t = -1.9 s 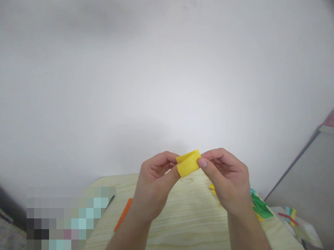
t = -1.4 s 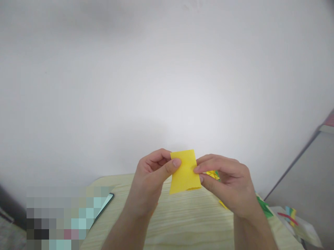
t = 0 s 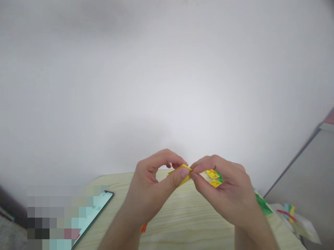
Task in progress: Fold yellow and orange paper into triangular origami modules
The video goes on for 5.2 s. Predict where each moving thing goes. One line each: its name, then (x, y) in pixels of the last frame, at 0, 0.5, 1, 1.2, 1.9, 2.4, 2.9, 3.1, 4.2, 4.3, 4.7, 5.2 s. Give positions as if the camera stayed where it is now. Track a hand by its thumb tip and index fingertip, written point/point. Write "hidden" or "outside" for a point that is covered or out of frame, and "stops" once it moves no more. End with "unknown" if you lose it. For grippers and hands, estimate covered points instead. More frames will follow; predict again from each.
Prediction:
yellow origami paper: (184, 175) (186, 172) (187, 169) (187, 170) (188, 168) (186, 164) (192, 156) (199, 160) (202, 202) (196, 207) outside outside
left hand: (187, 169)/(186, 170) (187, 163)/(187, 164) (187, 163)/(186, 164) (187, 164)/(188, 166) (183, 161)/(182, 162) (179, 158)/(178, 158) (186, 160)/(184, 163) (186, 160)/(188, 161) (190, 197)/(193, 197) (185, 207)/(186, 207) outside outside
right hand: (194, 176)/(193, 177) (195, 170)/(192, 167) (196, 170)/(194, 167) (198, 169)/(196, 167) (193, 169)/(190, 174) (192, 167)/(189, 175) (203, 154)/(199, 162) (205, 151)/(205, 161) (220, 178)/(209, 178) (223, 209)/(216, 197) outside outside

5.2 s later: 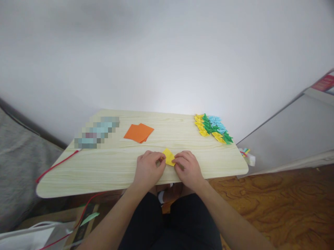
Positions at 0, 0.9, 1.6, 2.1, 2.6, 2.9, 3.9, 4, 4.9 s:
left hand: (164, 160)/(166, 159) (160, 166)/(166, 164) (160, 166)/(165, 160) (161, 166)/(166, 161) (161, 166)/(166, 163) (162, 168)/(167, 165) (165, 174)/(171, 169) (166, 174)/(171, 169) (158, 170)/(165, 167)
right hand: (177, 163)/(171, 163) (173, 161)/(171, 161) (172, 158)/(171, 159) (172, 158)/(172, 160) (172, 158)/(171, 155) (171, 157)/(171, 157) (175, 157)/(174, 156) (176, 156)/(175, 156) (170, 164)/(169, 161)

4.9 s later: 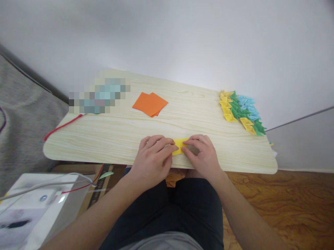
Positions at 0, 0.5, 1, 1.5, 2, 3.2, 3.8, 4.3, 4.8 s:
yellow origami paper: (179, 146) (180, 144) (181, 143) (182, 143) (182, 143) (179, 143) (179, 142) (177, 144) (178, 155)
left hand: (170, 154)/(179, 151) (175, 150)/(177, 151) (177, 145)/(176, 146) (178, 144)/(177, 145) (179, 142)/(179, 144) (173, 143)/(175, 145) (171, 144)/(175, 144) (173, 167)/(176, 148) (166, 175)/(175, 164)
right hand: (184, 148)/(183, 144) (185, 149)/(183, 144) (187, 147)/(183, 144) (186, 147)/(182, 144) (186, 146)/(182, 144) (183, 149)/(180, 144) (180, 147)/(180, 144) (181, 151)/(179, 147) (177, 178)/(180, 156)

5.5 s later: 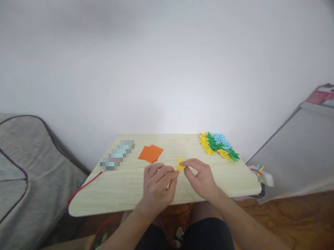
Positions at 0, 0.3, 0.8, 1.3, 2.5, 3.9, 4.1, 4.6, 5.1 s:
yellow origami paper: (180, 165) (181, 136) (181, 118) (176, 119) (176, 118) (172, 109) (172, 108) (174, 108) (177, 110)
left hand: (175, 176)/(179, 177) (174, 132)/(175, 124) (177, 119)/(177, 116) (172, 120)/(172, 119) (174, 120)/(175, 120) (169, 112)/(168, 109) (169, 111)/(168, 109) (171, 112)/(170, 110) (172, 114)/(172, 110)
right hand: (187, 167)/(180, 165) (185, 134)/(182, 134) (182, 115)/(182, 113) (177, 117)/(176, 115) (177, 116)/(177, 114) (178, 113)/(178, 113) (179, 113)/(178, 113) (178, 112)/(179, 106) (177, 112)/(181, 106)

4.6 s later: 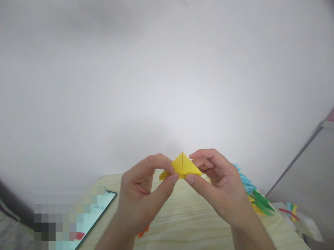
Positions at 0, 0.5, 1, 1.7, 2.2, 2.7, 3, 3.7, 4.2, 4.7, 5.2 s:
yellow origami paper: (182, 167) (187, 168) (185, 166) (193, 164) (186, 162) (190, 160) (194, 161) (180, 157) (182, 160) (181, 160) (184, 161)
left hand: (176, 175)/(176, 174) (178, 175)/(178, 171) (179, 170)/(175, 159) (182, 170)/(182, 180) (176, 164)/(176, 176) (182, 165)/(185, 173) (181, 167)/(181, 167) (173, 165)/(171, 161) (181, 173)/(177, 171) (178, 169)/(174, 170) (181, 169)/(175, 170)
right hand: (190, 175)/(192, 160) (189, 173)/(194, 157) (191, 172)/(192, 181) (190, 171)/(191, 180) (197, 169)/(193, 181) (190, 167)/(190, 166) (195, 163)/(196, 165) (189, 170)/(192, 151) (192, 173)/(192, 166) (195, 173)/(194, 168) (193, 168)/(198, 170)

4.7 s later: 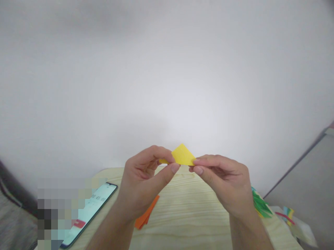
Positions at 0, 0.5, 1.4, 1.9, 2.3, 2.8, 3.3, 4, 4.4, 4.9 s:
yellow origami paper: (182, 156) (186, 157) (187, 159) (188, 160) (187, 160) (191, 158) (194, 159) (195, 162) (195, 161) (188, 158)
left hand: (179, 165)/(175, 165) (182, 165)/(176, 165) (183, 167)/(175, 164) (183, 165)/(176, 156) (182, 166)/(175, 157) (181, 163)/(179, 168) (182, 168)/(182, 171) (187, 169)/(186, 177) (183, 166)/(182, 173) (178, 162)/(173, 173)
right hand: (196, 170)/(195, 164) (193, 164)/(199, 167) (195, 164)/(203, 170) (197, 165)/(203, 156) (198, 166)/(201, 155) (195, 166)/(200, 151) (191, 167)/(192, 175) (189, 168)/(189, 176) (192, 167)/(192, 175) (197, 164)/(196, 170)

